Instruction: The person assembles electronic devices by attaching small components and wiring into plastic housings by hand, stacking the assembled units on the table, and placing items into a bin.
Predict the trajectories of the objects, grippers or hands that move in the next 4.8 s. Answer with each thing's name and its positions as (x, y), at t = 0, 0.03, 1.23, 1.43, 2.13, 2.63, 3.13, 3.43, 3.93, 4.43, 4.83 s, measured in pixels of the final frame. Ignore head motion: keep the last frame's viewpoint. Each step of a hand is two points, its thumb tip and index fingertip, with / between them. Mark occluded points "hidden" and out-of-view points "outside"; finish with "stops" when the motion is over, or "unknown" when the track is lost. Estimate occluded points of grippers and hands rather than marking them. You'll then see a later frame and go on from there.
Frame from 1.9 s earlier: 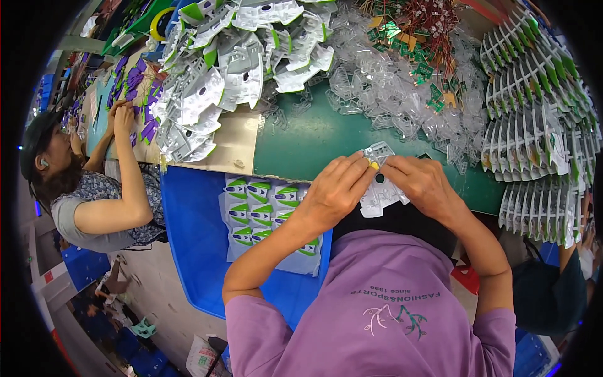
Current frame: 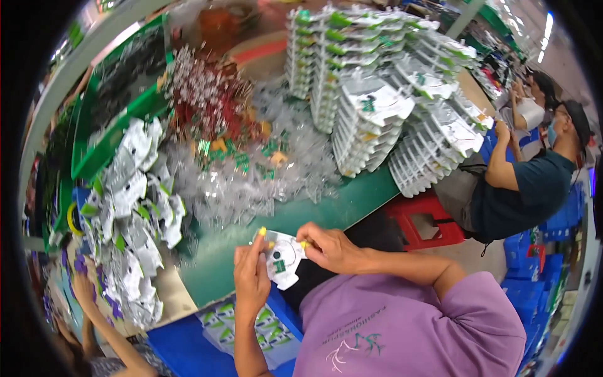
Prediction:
white plastic housing with gray panel: (282, 258) (284, 257) (473, 104) (473, 104) (473, 104) hidden hidden hidden hidden hidden hidden
small clear plastic piece: hidden hidden hidden hidden (262, 140) (293, 212) (278, 223) (279, 231) (265, 204) (275, 220) (271, 231)
white plastic housing with gray panel: hidden hidden hidden hidden hidden hidden hidden hidden (121, 173) (116, 187) (259, 253)
left hand: (262, 257)/(257, 233) (263, 255)/(259, 233) (332, 249)/(333, 236) (335, 249)/(336, 235) (316, 265)/(313, 252) (263, 233)/(259, 215) (273, 231)/(268, 221) (278, 238)/(271, 226) (169, 163)/(161, 148) (146, 163)/(149, 148) (278, 290)/(274, 282)
right hand: (308, 247)/(304, 234) (311, 246)/(306, 232) (490, 111)/(487, 107) (498, 108)/(492, 102) (266, 138)/(265, 132) (314, 216)/(301, 214) (292, 231)/(283, 222) (291, 233)/(282, 229) (266, 207)/(268, 206) (280, 221)/(279, 220) (283, 230)/(277, 227)

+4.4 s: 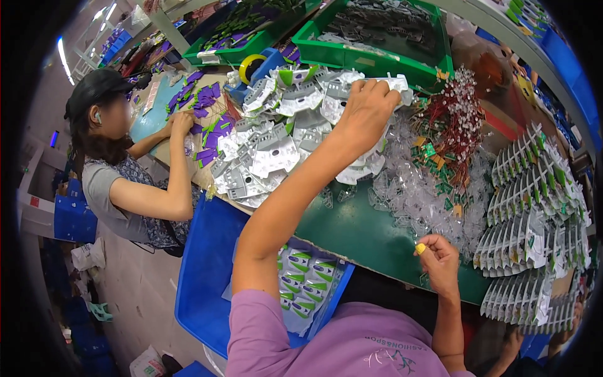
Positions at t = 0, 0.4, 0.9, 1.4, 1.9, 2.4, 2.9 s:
small clear plastic piece: (417, 243) (410, 247) (389, 241) (389, 244) (389, 244) hidden hidden
white plastic housing with gray panel: (347, 97) (385, 250) (379, 257) (380, 256) stops
small clear plastic piece: hidden hidden hidden (335, 227) (335, 215) (384, 241) (382, 241)
left hand: (384, 111)/(397, 106) (363, 284)/(370, 277) (338, 220)/(337, 211) (327, 224)/(335, 212) (331, 234)/(335, 223) (368, 259)/(380, 248) (375, 255)/(382, 230)
right hand: (420, 248)/(419, 245) (416, 255)/(417, 249) (397, 263)/(391, 253) (396, 263)/(392, 251) (398, 265)/(391, 251) (396, 264)/(391, 253) (399, 266)/(400, 256)

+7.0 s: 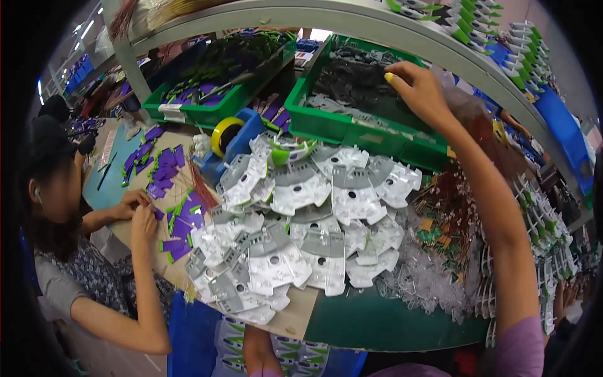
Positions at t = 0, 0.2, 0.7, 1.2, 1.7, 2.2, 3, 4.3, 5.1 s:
white and green plastic shell: hidden hidden hidden outside (318, 364) (318, 359) (345, 364) (356, 196) (356, 196)
gray plastic panel: hidden hidden hidden (377, 93) (362, 306) (351, 311) (349, 336) (357, 179) (357, 179)
white and green plastic shell: hidden hidden hidden hidden hidden hidden hidden (350, 319) (366, 329)
left hand: (304, 230)/(289, 223) (287, 251)/(274, 245) (261, 337)/(248, 334) outside/(280, 360) outside/(316, 318) (299, 369)/(318, 323) outside/(340, 317) (370, 337)/(366, 298) (352, 335)/(356, 308)
right hand: (397, 85)/(393, 79) (375, 75)/(378, 71) (334, 95)/(327, 95) (382, 94)/(376, 91) (366, 315)/(372, 309) (361, 321)/(346, 301) (367, 325)/(365, 312) (400, 243)/(403, 228) (413, 105)/(410, 95)

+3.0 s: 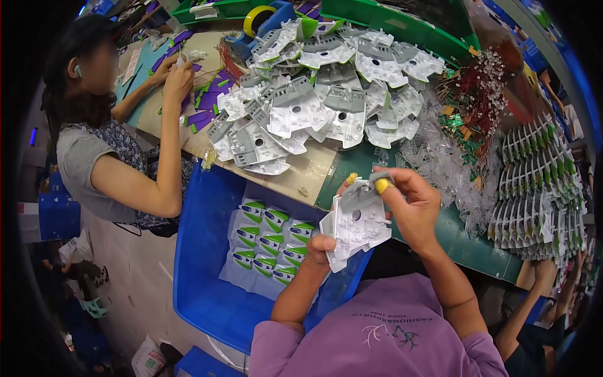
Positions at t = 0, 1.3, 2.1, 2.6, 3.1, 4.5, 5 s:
white and green plastic shell: (356, 224) (383, 58) (383, 58) (383, 58) (383, 58) hidden hidden
gray plastic panel: (366, 188) (384, 44) (384, 44) (384, 44) (384, 44) hidden hidden
white and green plastic shell: hidden (368, 200) (383, 209) (370, 181) (381, 181) (308, 105) (308, 105)
gray plastic panel: hidden hidden outside (374, 156) (368, 160) (302, 81) (302, 81)
left hand: (335, 243)/(358, 183) (384, 220)/(385, 169) (368, 199)/(374, 178) (365, 182)/(361, 157) (379, 183)/(374, 157) (334, 162)/(317, 126) (300, 244)/(297, 243)
right hand: (384, 188)/(384, 174) (425, 115)/(428, 101) (441, 2)/outside (394, 149)/(390, 128) (397, 146)/(395, 139) (386, 8)/(386, 11) (428, 5)/(427, 5)

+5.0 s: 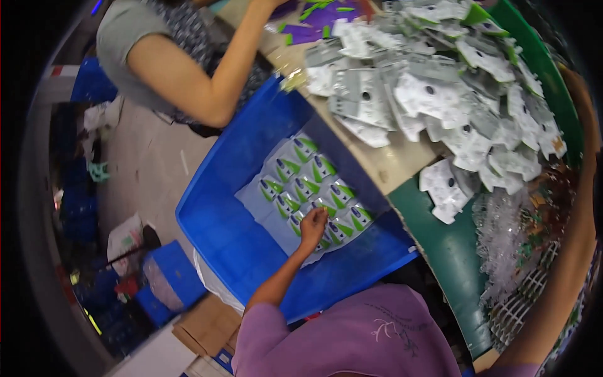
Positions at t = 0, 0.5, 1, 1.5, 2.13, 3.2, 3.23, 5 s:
white and green plastic shell: (303, 148) (284, 154) (310, 171) (354, 261) (466, 97) (480, 118) (480, 118) hidden
gray plastic panel: hidden hidden (488, 241) (365, 236) (472, 77) (493, 102) (493, 102) hidden
white and green plastic shell: (322, 168) (322, 168) (318, 176) (339, 263) (400, 240) (437, 211) (438, 212) hidden
gray plastic panel: hidden hidden hidden hidden hidden (498, 176) (482, 192) hidden
left hand: (326, 212)/(323, 209) (304, 145)/(279, 154) (323, 168)/(299, 168) (336, 274)/(358, 204) (374, 243)/(409, 227) (423, 203)/(435, 186) (424, 202)/(436, 185) (314, 183)/(284, 188)
right hand: (559, 75)/(558, 73) (575, 212)/(571, 200) (511, 238)/(509, 229) (386, 232)/(387, 225) (488, 77)/(491, 71) (527, 172)/(526, 163) (504, 195)/(505, 186) unknown

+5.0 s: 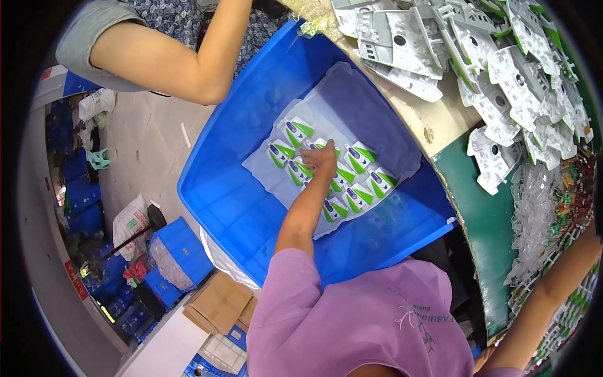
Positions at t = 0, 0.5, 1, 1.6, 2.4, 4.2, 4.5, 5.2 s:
white and green plastic shell: (321, 150) (291, 132) (425, 242) (545, 40) (545, 40) hidden hidden hidden
gray plastic panel: hidden (559, 217) (425, 209) hidden hidden hidden hidden hidden
white and green plastic shell: (298, 132) (297, 136) (460, 275) hidden (575, 229) hidden hidden hidden
white and green plastic shell: (381, 181) (381, 181) hidden hidden hidden (360, 180) (358, 159) (416, 237)
left hand: (331, 144)/(298, 150) (303, 130)/(274, 135) (399, 260)/(419, 178) (445, 212)/(467, 160) (452, 185)/(457, 158) (366, 176)/(340, 181) (375, 160)/(344, 158) (403, 265)/(407, 174)

